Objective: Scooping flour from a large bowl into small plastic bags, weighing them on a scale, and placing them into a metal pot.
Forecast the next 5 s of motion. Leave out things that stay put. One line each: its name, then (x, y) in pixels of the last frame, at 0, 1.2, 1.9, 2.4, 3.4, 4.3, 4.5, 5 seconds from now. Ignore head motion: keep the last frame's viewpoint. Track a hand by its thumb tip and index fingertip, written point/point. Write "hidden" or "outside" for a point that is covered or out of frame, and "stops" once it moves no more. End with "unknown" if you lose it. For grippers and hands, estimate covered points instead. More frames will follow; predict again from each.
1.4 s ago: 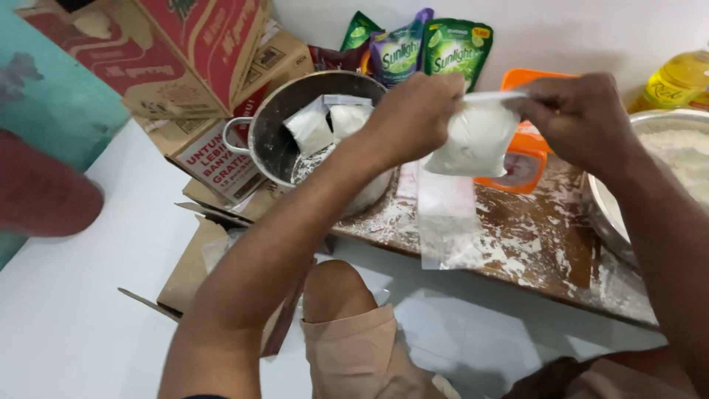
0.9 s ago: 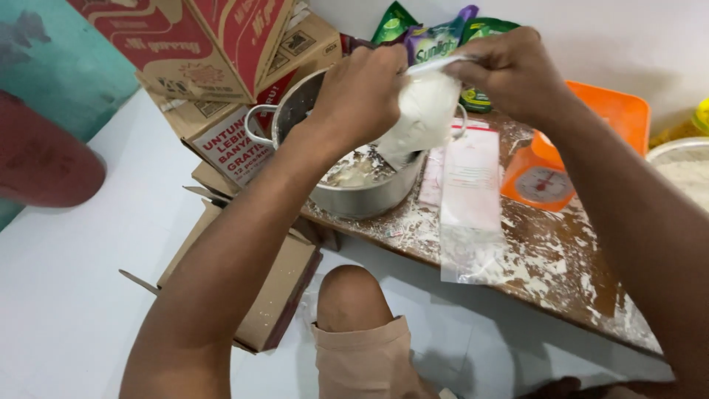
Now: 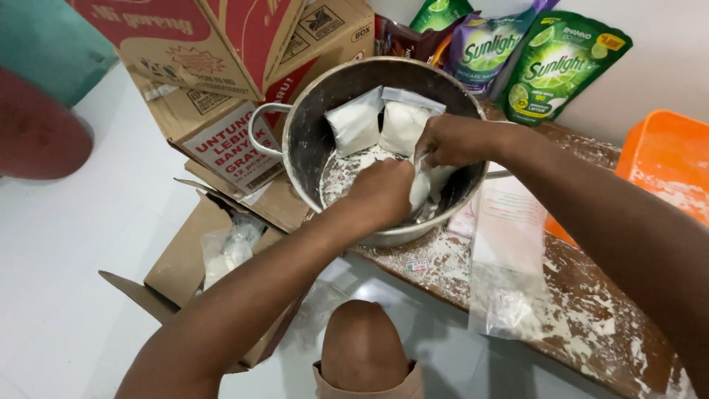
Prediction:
flour-filled plastic bag: (419, 186) (428, 171) (424, 185) (426, 187) hidden hidden hidden hidden
clear plastic bag: (506, 297) (506, 297) (506, 297) (506, 297) hidden (504, 319) stops
left hand: (400, 201)/(399, 195) (423, 209)/(426, 217) (415, 197)/(406, 200) (424, 211)/(419, 207) (682, 389)/(676, 376) (542, 315)/(535, 303) (551, 315)/(541, 301) (519, 321)/(534, 296)
right hand: (428, 168)/(433, 171) (452, 160)/(449, 163) (448, 179)/(441, 175) (440, 181)/(437, 179) (664, 358)/(657, 342) (574, 352)/(568, 352) (554, 345)/(552, 344) (553, 343)/(548, 348)

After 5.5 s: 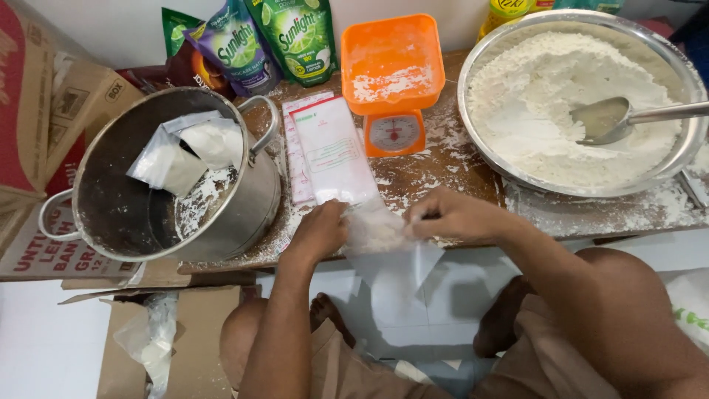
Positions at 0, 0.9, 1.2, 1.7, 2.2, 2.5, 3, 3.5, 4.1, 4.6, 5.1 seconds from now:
clear plastic bag: (390, 249) (418, 189) (389, 200) (390, 200) (420, 186) (411, 191) (412, 180) (406, 180) (401, 187) (406, 190) (418, 183)
left hand: (336, 225)/(343, 209) (398, 192)/(403, 198) (365, 183)/(371, 178) (362, 179)/(368, 174) (379, 181)/(343, 159) (419, 202)/(405, 170) (396, 184)/(398, 194) (379, 182)/(371, 175) (376, 185)/(369, 191) (381, 195)/(390, 192) (431, 219)/(399, 205)
right hand: (409, 229)/(417, 246) (463, 138)/(444, 146) (421, 186)/(402, 174) (428, 199)/(429, 211) (440, 153)/(450, 187) (429, 158)/(437, 191) (417, 186)/(429, 155) (437, 176)/(435, 164) (427, 189)/(421, 188) (435, 195)/(429, 188) (443, 169)/(429, 156)

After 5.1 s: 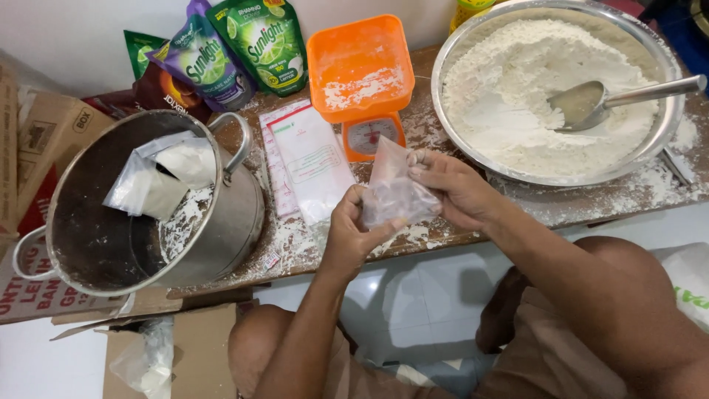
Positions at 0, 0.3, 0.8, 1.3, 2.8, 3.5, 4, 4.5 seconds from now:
clear plastic bag: (394, 191) (391, 190) (395, 198) (395, 198) (384, 182) (388, 196) (386, 182) (377, 200)
left hand: (409, 227)/(376, 215) (398, 212)/(374, 175) (396, 221)/(382, 174) (404, 218)/(383, 176) (352, 203)/(349, 179) (355, 199)/(359, 193) (355, 201)/(356, 195) (360, 203)/(353, 196)
right hand: (419, 174)/(405, 162) (412, 171)/(407, 163) (410, 173)/(406, 167) (409, 174)/(403, 167) (423, 185)/(406, 161) (418, 199)/(422, 188) (421, 190)/(412, 177) (406, 199)/(405, 197)

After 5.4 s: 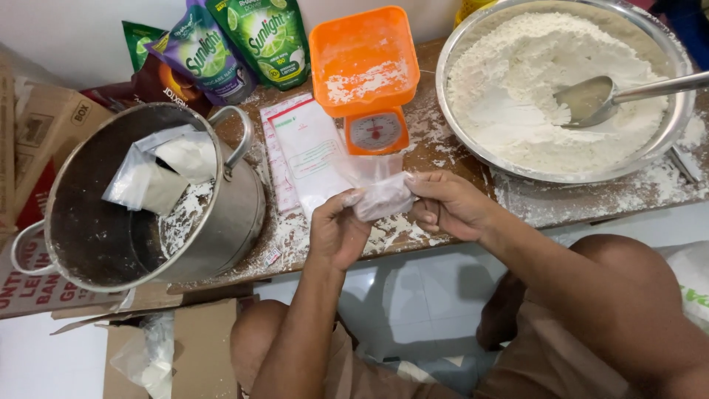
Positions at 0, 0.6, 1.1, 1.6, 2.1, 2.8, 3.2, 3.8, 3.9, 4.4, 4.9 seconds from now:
clear plastic bag: (378, 188) (395, 188) (398, 194) (394, 195) (386, 181) (385, 189) (389, 191) (389, 189) (388, 187) (393, 208) (398, 206)
left hand: (351, 196)/(359, 192) (400, 218)/(379, 182) (392, 214)/(380, 178) (366, 212)/(365, 186) (360, 216)/(360, 177) (363, 211)/(359, 184) (365, 213)/(364, 194) (357, 208)/(360, 203) (357, 207)/(357, 201) (381, 208)/(377, 222) (375, 207)/(378, 205)
right hand: (413, 183)/(397, 191) (420, 171)/(410, 176) (414, 175)/(410, 176) (412, 177)/(399, 181) (388, 211)/(400, 174) (415, 199)/(417, 192) (427, 191)/(416, 173) (426, 189)/(412, 180) (424, 187)/(415, 180) (401, 194)/(396, 196) (424, 195)/(411, 198)

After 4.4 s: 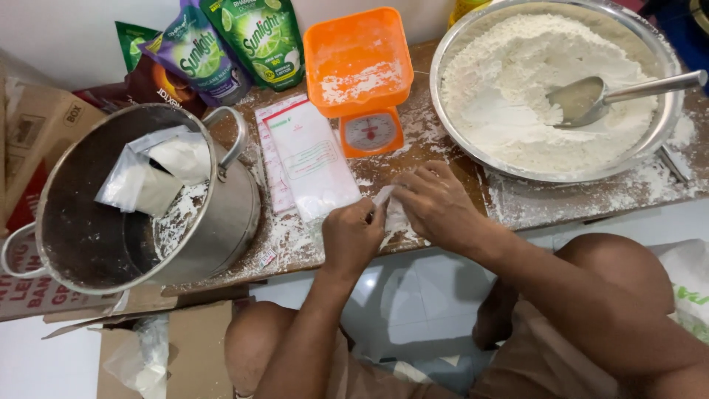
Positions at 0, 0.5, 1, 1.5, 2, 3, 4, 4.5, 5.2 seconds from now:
clear plastic bag: (390, 207) (395, 206) (396, 197) (398, 200) (400, 196) (539, 105) (559, 102) (564, 92) (559, 88)
metal flour scoop: (590, 99) (590, 99) (590, 99) (590, 99) (590, 99) (590, 99) (559, 108) (639, 59) (582, 61)
left hand: (378, 208)/(374, 222) (372, 206)/(376, 204) (382, 208)/(380, 203) (379, 205)/(381, 210) (388, 201)/(384, 198) (526, 73)/(517, 79) (534, 92)/(531, 97) (535, 85)/(524, 89) (525, 86)/(526, 90)
right hand: (399, 194)/(393, 195) (421, 195)/(408, 198) (416, 192)/(414, 196) (413, 185)/(408, 189) (414, 183)/(412, 186) (576, 61)/(569, 67) (611, 98)/(627, 99) outside (636, 53)/(650, 52)

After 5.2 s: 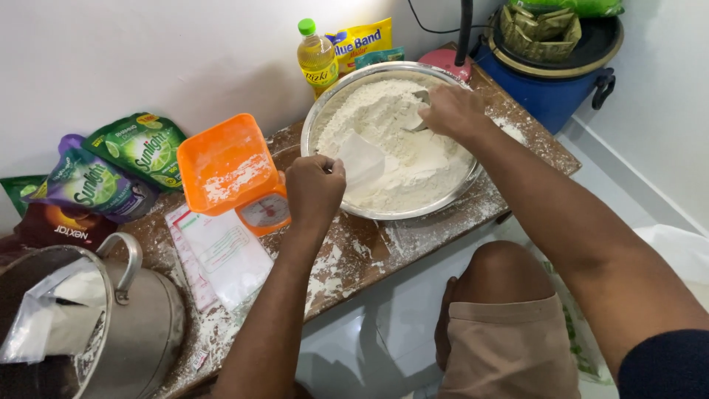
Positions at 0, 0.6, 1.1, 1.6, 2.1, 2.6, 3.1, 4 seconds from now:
clear plastic bag: (360, 161) (366, 161) (375, 165) (370, 167) (364, 177) (362, 172) (360, 173) (363, 178)
metal flour scoop: (418, 112) (416, 114) (399, 122) (394, 151) (375, 154) (400, 113) (421, 149) (438, 129)
left hand: (334, 167)/(339, 167) (336, 166)/(341, 168) (345, 162)/(348, 178) (352, 165)/(356, 180) (342, 168)/(348, 182) (335, 170)/(339, 190) (336, 173)/(341, 180) (341, 179)/(344, 167)
right hand: (424, 112)/(438, 107) (435, 115)/(445, 104) (428, 119)/(426, 108) (411, 135)/(422, 138) (364, 140)/(369, 123) (428, 97)/(436, 81) (414, 138)/(422, 129) (386, 157)/(388, 170)

